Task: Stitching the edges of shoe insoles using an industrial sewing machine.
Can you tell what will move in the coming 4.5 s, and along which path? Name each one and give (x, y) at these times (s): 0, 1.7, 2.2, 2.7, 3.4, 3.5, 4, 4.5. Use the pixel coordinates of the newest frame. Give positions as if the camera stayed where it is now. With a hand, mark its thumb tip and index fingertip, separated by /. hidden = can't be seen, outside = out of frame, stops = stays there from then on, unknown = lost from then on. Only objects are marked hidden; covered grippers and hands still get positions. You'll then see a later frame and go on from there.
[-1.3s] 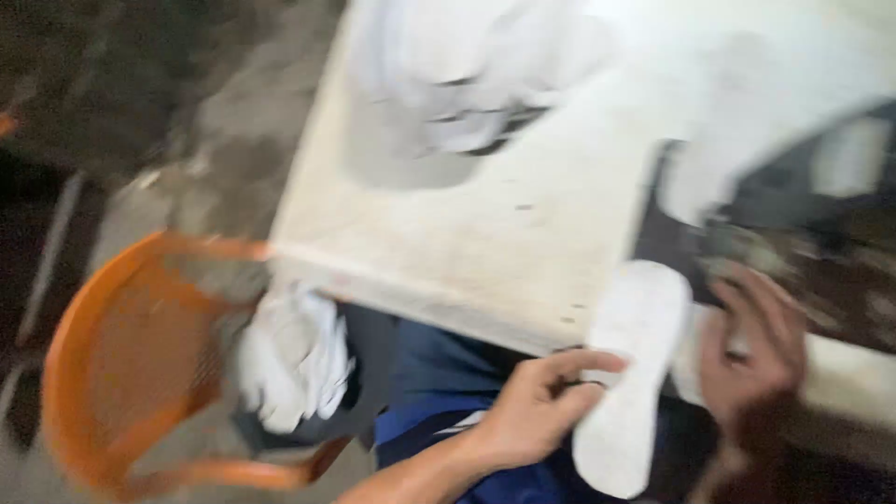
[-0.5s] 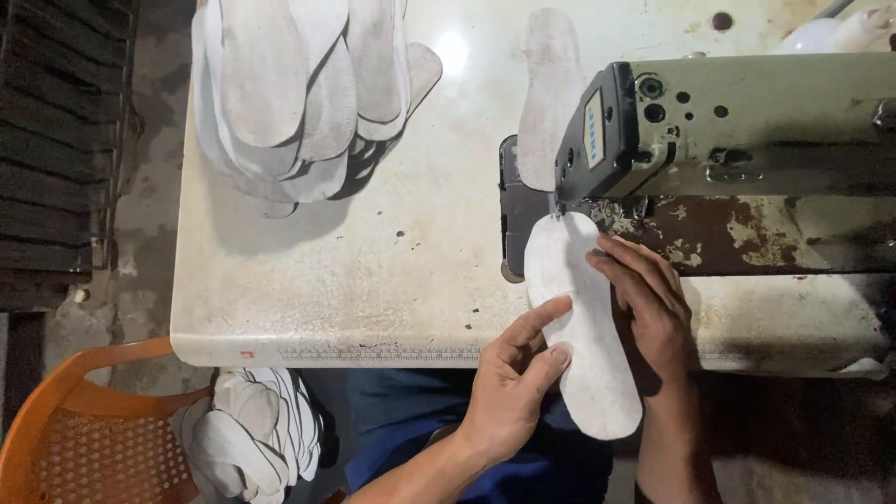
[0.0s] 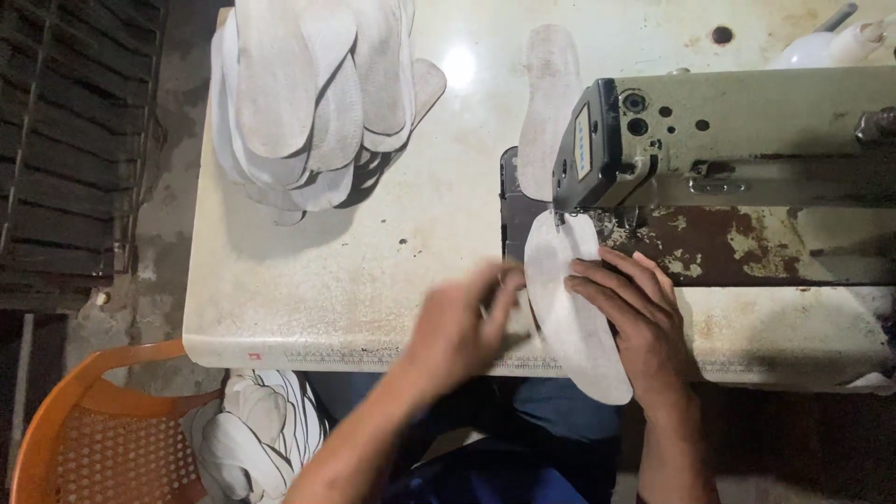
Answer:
white fabric insole: (574, 308) hidden hidden (547, 278) (563, 206) (566, 198) (573, 196) (574, 184)
white fabric insole: hidden (210, 444) (236, 448) (222, 438) (470, 346) (497, 351) (552, 376) (576, 379)
left hand: (523, 286)/(523, 269) (215, 418)/(190, 420) (273, 452)/(260, 461) (212, 465)/(211, 468) (431, 383)/(411, 336) (468, 395)/(464, 350) (554, 412)/(565, 399) (580, 413)/(590, 401)

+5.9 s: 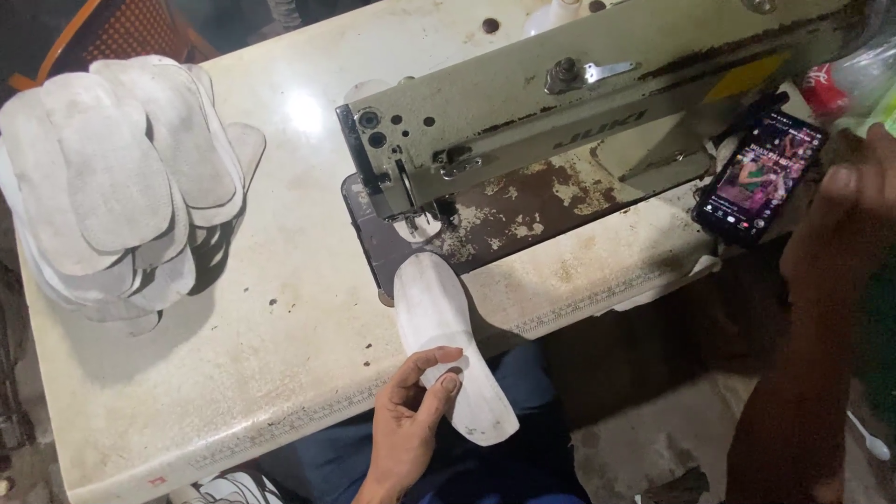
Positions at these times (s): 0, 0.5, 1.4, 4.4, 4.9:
white fabric insole: (448, 347) (439, 342) (407, 303) hidden hidden
white fabric insole: hidden hidden hidden outside (268, 450)
left hand: (454, 375)/(462, 358) (453, 362)/(464, 350) (444, 351)/(436, 307) outside (253, 488)/(226, 447)
right hand: (849, 177)/(857, 137) (653, 251)/(644, 235) (475, 292)/(432, 273) unknown

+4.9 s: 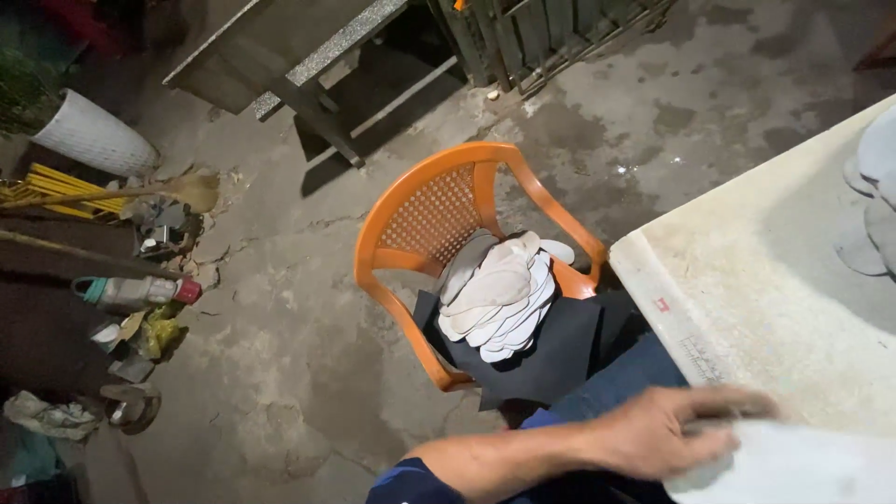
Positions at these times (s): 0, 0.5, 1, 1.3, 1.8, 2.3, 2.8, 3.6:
white fabric insole: (791, 465) outside outside outside outside outside outside outside
left hand: (727, 438)/(765, 400) outside outside outside outside outside outside outside

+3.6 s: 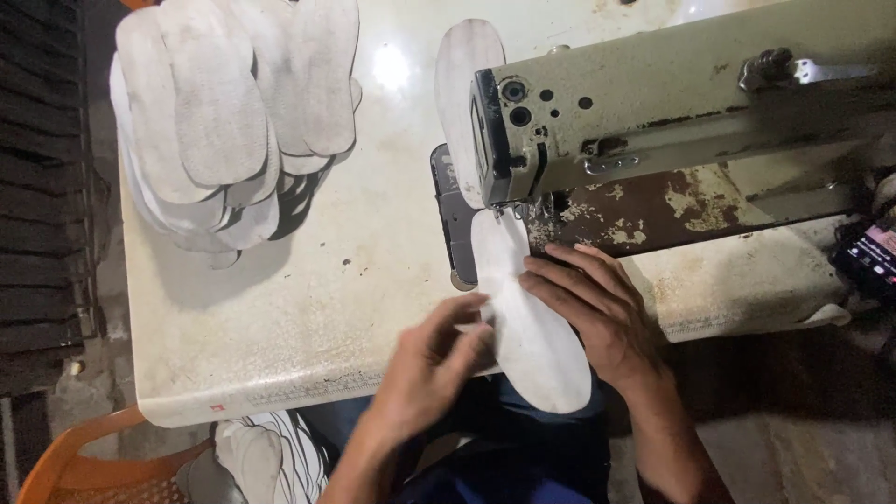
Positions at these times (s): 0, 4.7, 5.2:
white fabric insole: (524, 311) (475, 202) (457, 192)
off-white fabric insole: hidden (443, 372) (492, 359)
left hand: (484, 326)/(488, 305) (434, 377)/(434, 341) (470, 362)/(489, 364)
right hand: (547, 297)/(521, 278) (565, 256)/(551, 236) (541, 268)/(536, 249)

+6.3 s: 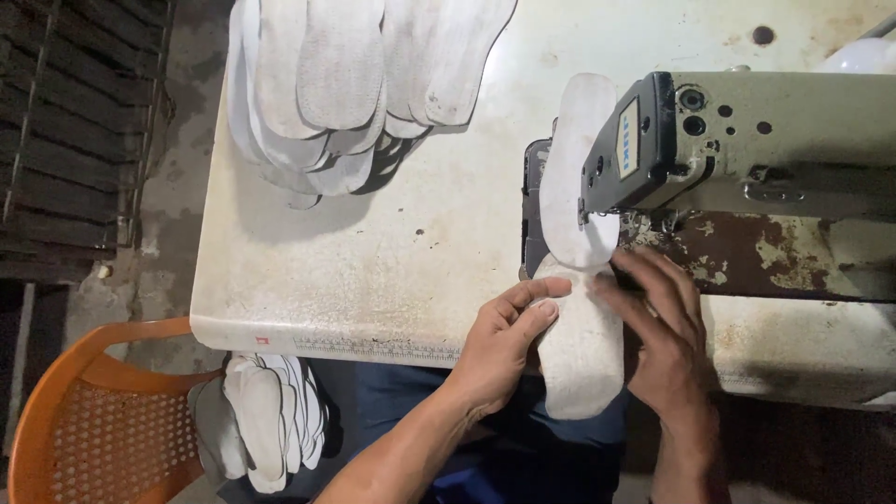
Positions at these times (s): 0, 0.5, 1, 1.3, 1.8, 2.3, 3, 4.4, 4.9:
white fabric insole: (574, 174) (582, 147) (582, 147) (582, 147) (582, 147) (584, 118) (538, 87) (424, 94) (424, 94)
off-white fabric insole: (580, 339) (583, 354) (585, 349) (585, 343) (576, 304) (575, 303) (597, 301) hidden hidden
left hand: (553, 305)/(571, 290) (570, 399)/(586, 374) (563, 374)/(575, 355) (565, 370)/(575, 351) (520, 299)/(533, 274) (572, 141)/(539, 127) (531, 119)/(526, 111) (254, 437)/(244, 432) (268, 434)/(237, 413)
right hand: (590, 319)/(594, 278) (639, 299)/(594, 274) (612, 306)/(587, 287) (616, 309)/(586, 295) (592, 307)/(584, 289) (583, 308)/(590, 285) (614, 296)/(603, 275) unknown

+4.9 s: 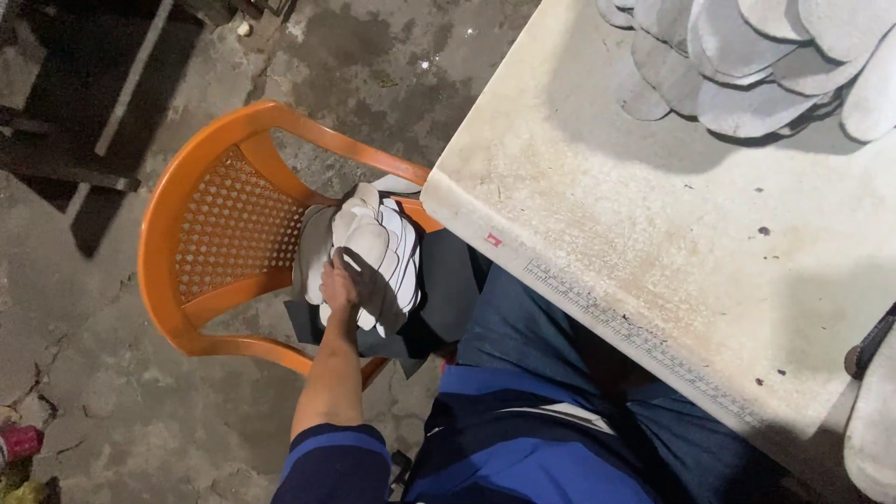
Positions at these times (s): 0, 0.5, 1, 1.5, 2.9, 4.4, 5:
white fabric insole: (354, 263) (333, 271) (352, 201) (698, 402) (763, 457) (810, 445) (819, 434)
left hand: (356, 278)/(338, 245) (346, 282)/(332, 261) (344, 231)/(326, 224) (746, 432)/(758, 420) (858, 494)/(867, 459) outside outside

